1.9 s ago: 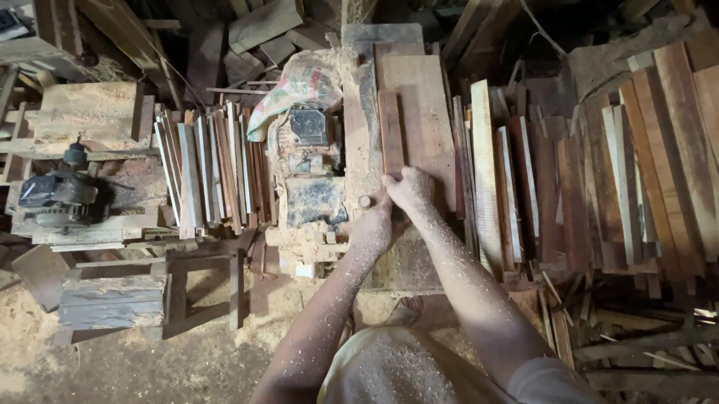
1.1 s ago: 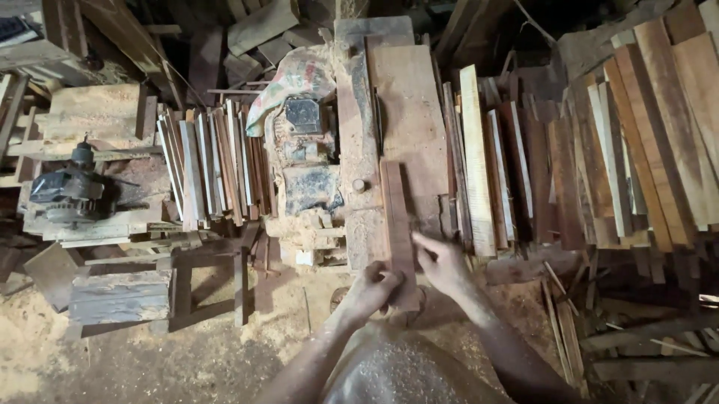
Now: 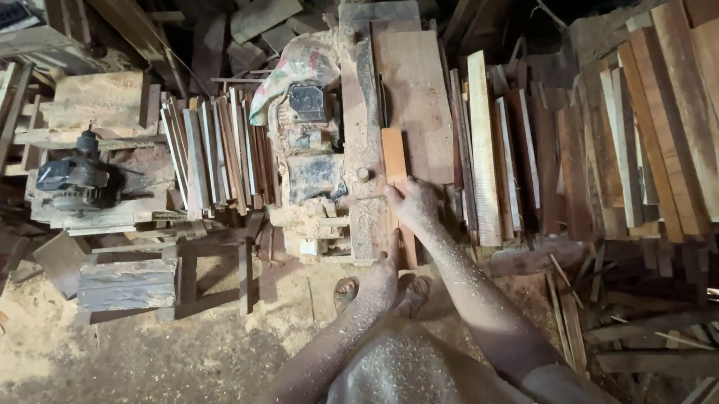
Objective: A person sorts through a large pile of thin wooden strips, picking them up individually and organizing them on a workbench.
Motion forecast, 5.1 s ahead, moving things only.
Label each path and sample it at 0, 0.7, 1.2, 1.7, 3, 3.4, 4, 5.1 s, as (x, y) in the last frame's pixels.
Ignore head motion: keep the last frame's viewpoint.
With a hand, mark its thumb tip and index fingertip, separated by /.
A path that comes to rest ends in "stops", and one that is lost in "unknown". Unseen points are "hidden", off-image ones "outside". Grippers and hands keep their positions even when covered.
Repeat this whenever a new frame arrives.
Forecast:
reddish wooden strip with pale face: (398, 185) (394, 162) (393, 147) (392, 127) (436, 183) (397, 196) (392, 174) (389, 139)
left hand: (407, 273)/(393, 234) (389, 251)/(392, 205) (385, 226)/(392, 185) (387, 209)/(390, 178) (438, 232)/(443, 243) (408, 268)/(397, 250) (393, 268)/(397, 224) (386, 215)/(392, 191)
right hand: (372, 190)/(397, 180) (369, 162)/(391, 162) (387, 168)/(399, 167) (387, 153)/(397, 151) (421, 215)/(432, 206) (381, 202)/(394, 205) (378, 179)/(390, 185) (376, 168)/(391, 177)

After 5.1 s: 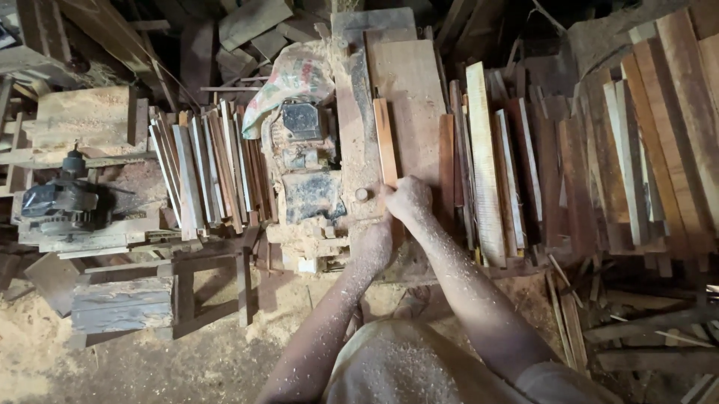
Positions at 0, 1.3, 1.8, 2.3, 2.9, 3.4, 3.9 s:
reddish wooden strip with pale face: (388, 157) (398, 255) (408, 214) (392, 204) (388, 177) (389, 169) (384, 146)
left hand: (386, 235)/(392, 210) (395, 289)/(394, 286) (422, 287)/(417, 280) (404, 291)/(392, 256) (398, 277)/(394, 254) (398, 258)/(393, 243) (408, 230)/(393, 220)
right hand: (375, 188)/(391, 195) (416, 273)/(409, 235) (400, 208)/(407, 203) (380, 205)/(395, 205) (377, 181)/(391, 181) (378, 203)/(391, 206) (379, 179)/(390, 185)

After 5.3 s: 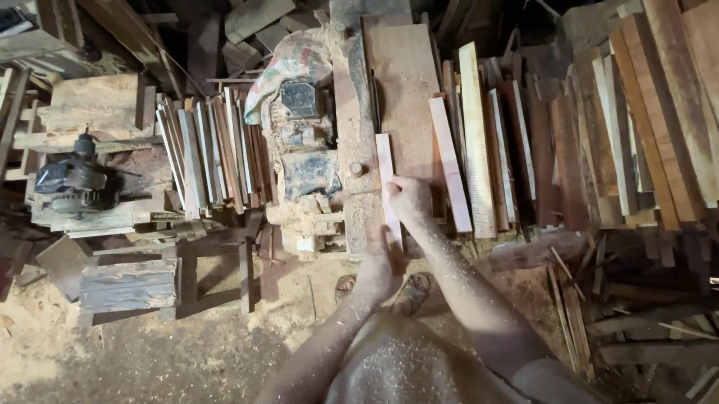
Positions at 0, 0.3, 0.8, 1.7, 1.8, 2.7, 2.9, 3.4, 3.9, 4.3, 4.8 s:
reddish wooden strip with pale face: (389, 194) (387, 182) (384, 155) (385, 159) (389, 186) (389, 192) (388, 184) (383, 153) (380, 123) (384, 137) (417, 168)
thin pale pink wooden strip: (451, 165) (451, 165) (451, 165) (451, 165) (451, 165) (451, 165) (451, 165) (451, 165) (451, 165) (451, 165) (450, 150)
left hand: (412, 258)/(387, 235) (398, 268)/(390, 226) (389, 240)/(391, 200) (401, 240)/(392, 215) (408, 244)/(397, 238) (406, 278)/(388, 237) (409, 275)/(393, 233) (390, 244)/(390, 202) (389, 209)/(387, 170) (397, 218)/(393, 190) (427, 235)/(409, 220)
right hand: (383, 185)/(387, 178) (384, 169)/(387, 163) (390, 180)/(392, 176) (395, 203)/(393, 202) (402, 231)/(395, 226) (388, 192)/(393, 187) (387, 184)/(391, 178) (388, 183)/(391, 180) (387, 162)/(388, 160) (391, 178)/(394, 182) (434, 188)/(440, 198)

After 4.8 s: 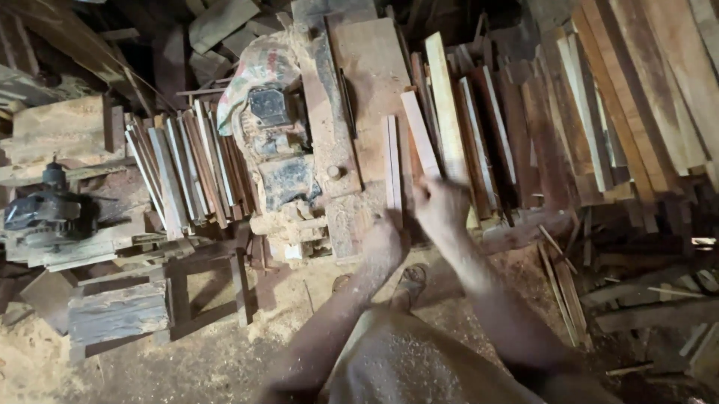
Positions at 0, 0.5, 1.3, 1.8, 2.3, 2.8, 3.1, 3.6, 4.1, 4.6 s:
reddish wooden strip with pale face: (392, 168) (403, 161) (401, 152) stops
thin pale pink wooden strip: (424, 146) (422, 145) (380, 204) (368, 179) (362, 150) (357, 131) (354, 119) (369, 185) (385, 155) (369, 192)
left hand: (411, 233)/(392, 220) (417, 221)/(399, 208) (394, 263)/(392, 254) (380, 267)/(373, 227) (380, 239)/(372, 200) (380, 214)/(368, 181) (385, 195)/(363, 156) (391, 240)/(383, 249) (375, 241)/(361, 217) (396, 282)/(374, 240)
right hand: (410, 187)/(417, 196) (422, 183)/(431, 172) (370, 202)/(378, 200) (366, 178)/(368, 174) (367, 192)/(371, 188) (364, 172)/(368, 167) (361, 159)/(364, 156) (382, 231)/(382, 232) (376, 181)/(378, 178) (365, 190)/(372, 185)

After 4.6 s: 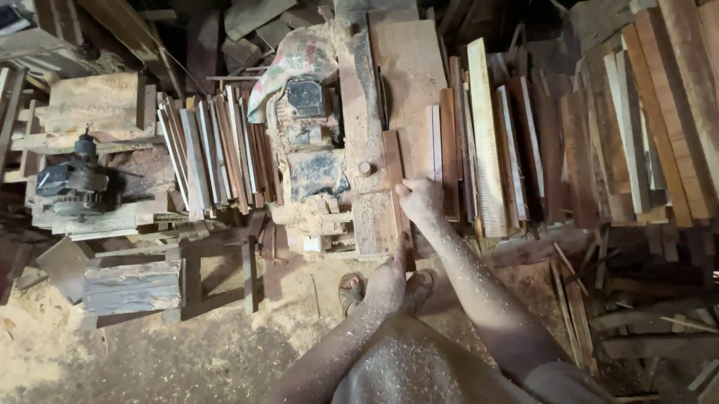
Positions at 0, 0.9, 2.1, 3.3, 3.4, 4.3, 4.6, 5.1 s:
reddish wooden strip with pale face: (435, 157) (435, 157) (439, 166) (223, 128) (214, 128) hidden hidden hidden
thin pale pink wooden strip: (397, 189) (390, 135) (421, 176) (225, 140) (216, 139) hidden hidden hidden
left hand: (420, 281)/(401, 236) (406, 220)/(398, 185) (432, 233)/(417, 231) (248, 191)/(245, 205) (235, 184)/(235, 197) (247, 188)/(240, 179) (378, 208)/(376, 195) (455, 209)/(437, 198)
right hand: (394, 186)/(400, 182) (396, 174)/(400, 171) (428, 229)/(449, 215) (262, 208)/(258, 201) (251, 202)/(249, 197) (256, 198)/(250, 178) (379, 196)/(375, 181) (445, 196)/(447, 202)

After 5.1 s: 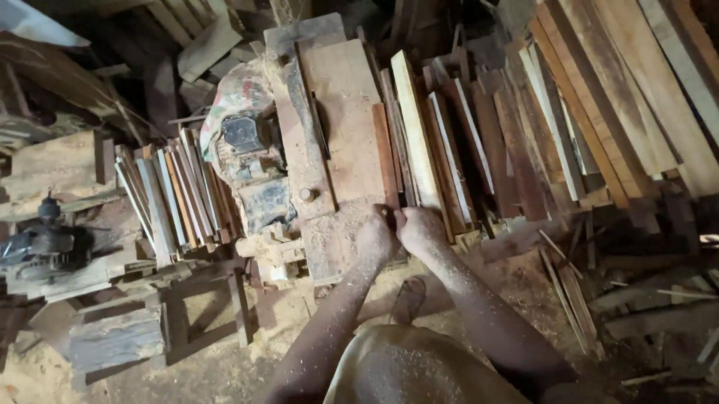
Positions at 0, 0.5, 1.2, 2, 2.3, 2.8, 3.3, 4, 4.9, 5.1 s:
reddish-brown wooden strip: (386, 160) (372, 211) (337, 202) (327, 171) (323, 157) (320, 140) (345, 235) (344, 219) (332, 172) (326, 159)
left hand: (404, 222)/(386, 213) (375, 259)/(393, 266) (364, 284)/(348, 250) (354, 249)/(348, 222) (352, 237)/(341, 205) (340, 215)/(336, 185) (353, 271)/(351, 272) (375, 282)/(353, 258) (372, 259)/(353, 220) (354, 242)/(345, 204)
right hand: (391, 211)/(398, 215) (363, 205)/(382, 191) (341, 207)/(345, 200) (344, 206)/(346, 201) (339, 193)/(341, 190) (338, 173)/(340, 171) (366, 253)/(356, 243) (343, 213)/(351, 204) (343, 206)/(350, 198) (341, 196)/(347, 191)

